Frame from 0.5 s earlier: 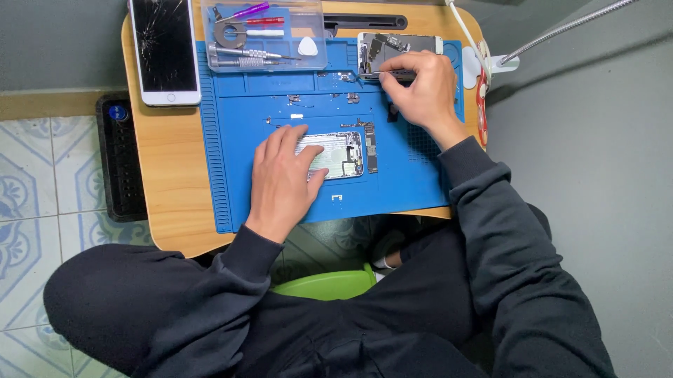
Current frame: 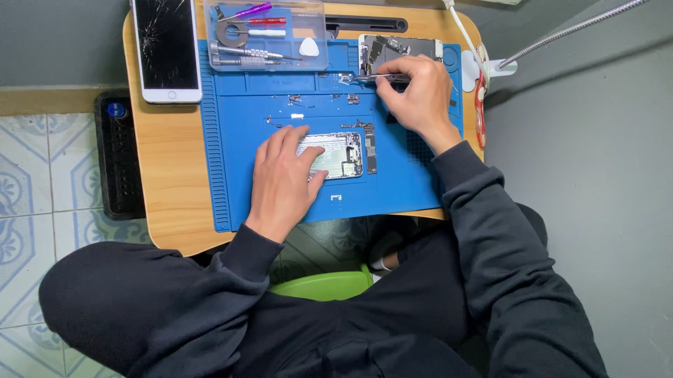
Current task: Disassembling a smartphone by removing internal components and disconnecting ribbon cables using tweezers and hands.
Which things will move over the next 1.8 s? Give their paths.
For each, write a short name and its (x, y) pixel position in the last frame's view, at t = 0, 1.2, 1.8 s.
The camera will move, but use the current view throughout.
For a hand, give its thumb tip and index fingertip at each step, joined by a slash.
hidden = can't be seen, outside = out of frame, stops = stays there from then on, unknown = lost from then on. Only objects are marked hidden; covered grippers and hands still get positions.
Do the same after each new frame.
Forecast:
metal tweezers: (383, 77) (433, 94) (424, 115)
left hand: (322, 170)/(320, 150) (324, 170)/(322, 155) (299, 168)/(298, 202)
right hand: (382, 75)/(379, 76) (432, 91)/(429, 89) (424, 113)/(424, 111)

